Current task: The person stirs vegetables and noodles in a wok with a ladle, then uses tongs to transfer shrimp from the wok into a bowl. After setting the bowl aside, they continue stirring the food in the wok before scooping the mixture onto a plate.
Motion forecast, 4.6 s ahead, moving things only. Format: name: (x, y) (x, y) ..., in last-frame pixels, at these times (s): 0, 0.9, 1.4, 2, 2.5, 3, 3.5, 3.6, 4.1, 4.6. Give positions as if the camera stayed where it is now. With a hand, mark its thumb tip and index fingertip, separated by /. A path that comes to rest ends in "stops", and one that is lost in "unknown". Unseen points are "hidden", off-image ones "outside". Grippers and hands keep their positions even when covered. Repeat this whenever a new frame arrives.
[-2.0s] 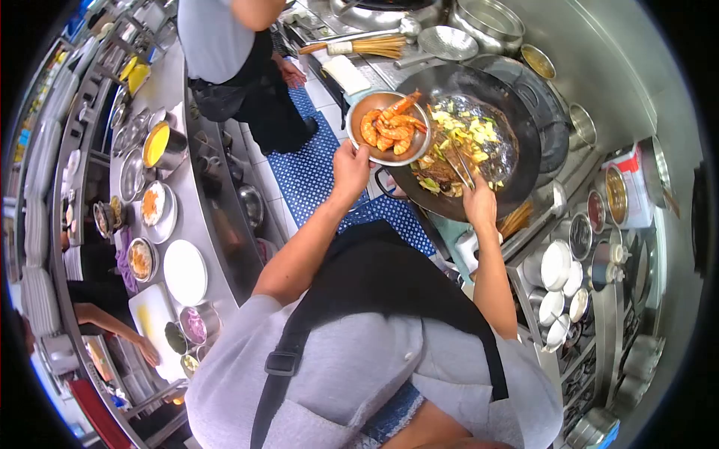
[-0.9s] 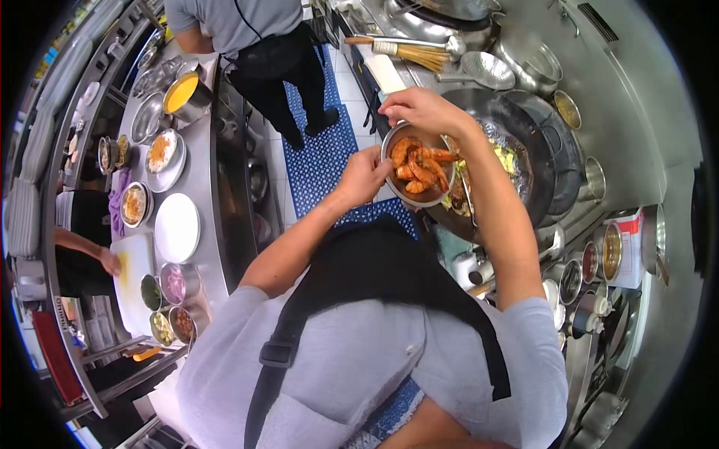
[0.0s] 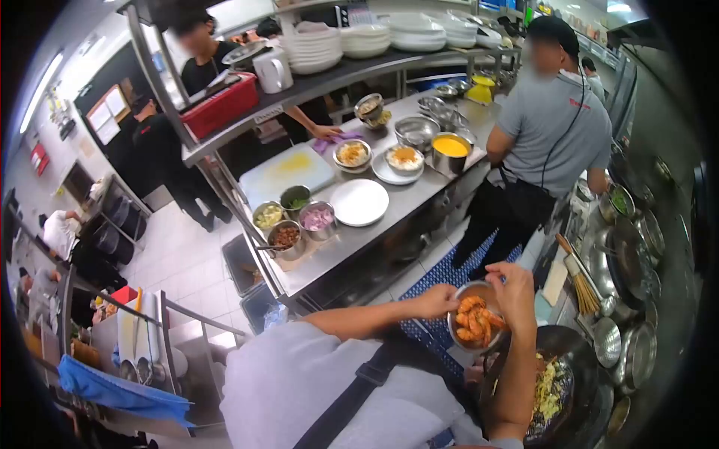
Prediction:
steel bowl of shrimp: (476, 318) (461, 253) (508, 286) (509, 297) (512, 309) (504, 295) (446, 236) (422, 212) (335, 161) (314, 165)
metal tongs: (511, 399) (511, 399) (511, 399) (523, 393) (534, 398) (505, 309) (452, 254) (426, 226) (347, 165) hidden
left hand: (458, 304)/(453, 305) (443, 261)/(436, 265) (485, 286)/(482, 289) (479, 293)/(477, 296) (481, 303)/(480, 306) (477, 297)/(477, 301) (424, 254)/(426, 255) (401, 236)/(403, 236) (330, 185)/(331, 186) (330, 164)/(332, 167)
right hand: (493, 275)/(493, 269) (593, 226)/(596, 214) (539, 292)/(539, 282) (507, 403)/(516, 410) (534, 420)/(535, 422) (493, 336)/(510, 331) (451, 382)/(449, 384) (466, 384)/(461, 383) (488, 368)/(483, 369) (457, 366)/(461, 369)

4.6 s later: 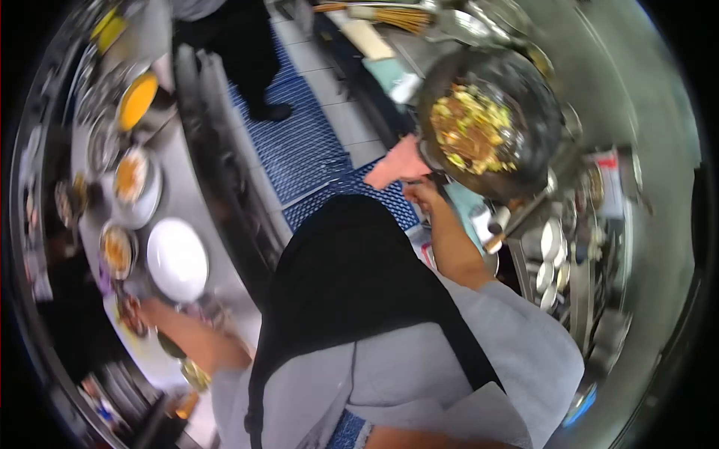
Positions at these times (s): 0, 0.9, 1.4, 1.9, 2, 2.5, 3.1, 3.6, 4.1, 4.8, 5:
large black wok: (489, 123) (489, 123) (489, 123) (537, 114) (538, 112) (526, 111) (439, 106) (297, 140) (198, 244) (188, 347) (194, 364)
long metal ladle: (520, 214) (548, 211) (521, 167) (566, 185) (569, 179) (573, 169) (502, 158) (366, 234) (295, 275) (205, 251) (187, 222)
white cloth: (406, 86) (403, 80) (399, 149) (504, 134) (508, 129) (496, 148) (412, 202) (320, 236) (290, 319) (284, 342) (287, 340)
stir-fried noodles and vegetables: (470, 131) (470, 131) (470, 131) (514, 122) (525, 117) (519, 114) (431, 123) (287, 182) (212, 290) (186, 344) (181, 331)
left hand: (126, 278)/(130, 274) (409, 90)/(410, 78) (402, 131)/(407, 140) (510, 123)/(511, 129) (516, 119)/(516, 123) (506, 140)/(505, 141) (420, 197)/(420, 186) (327, 228)/(332, 226) (288, 319)/(280, 315) (281, 344)/(273, 346) (283, 344)/(277, 349)
right hand: (403, 185)/(407, 180) (518, 239)/(518, 239) (494, 229)/(507, 213) (557, 259)/(563, 235) (568, 242)/(570, 220) (552, 220)/(556, 208) (519, 224)/(521, 192) (416, 268)/(396, 256) (380, 259)/(351, 269) (259, 208)/(246, 228) (233, 184)/(221, 202)

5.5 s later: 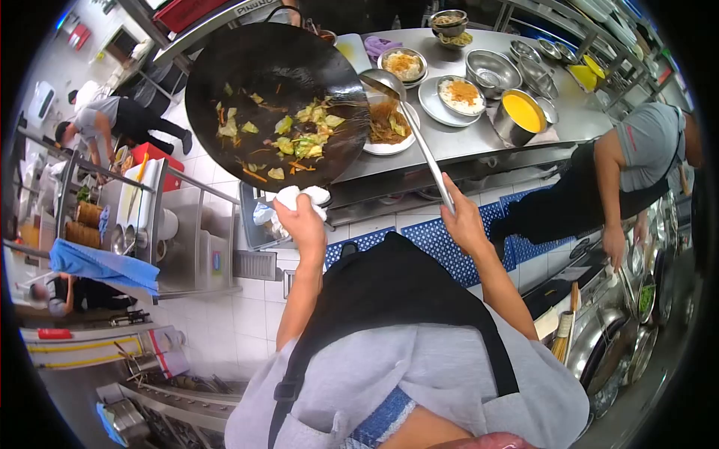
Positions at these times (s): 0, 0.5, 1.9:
large black wok: (277, 108) (290, 99) (290, 92)
long metal ladle: (419, 139) (342, 113) (423, 133)
white cloth: (302, 200) (303, 190) (299, 178)
left hand: (300, 195)/(294, 188) (302, 186)/(297, 180) (299, 172)/(293, 169)
right hand: (444, 207)/(445, 172) (396, 165)/(384, 133) (474, 191)/(467, 165)

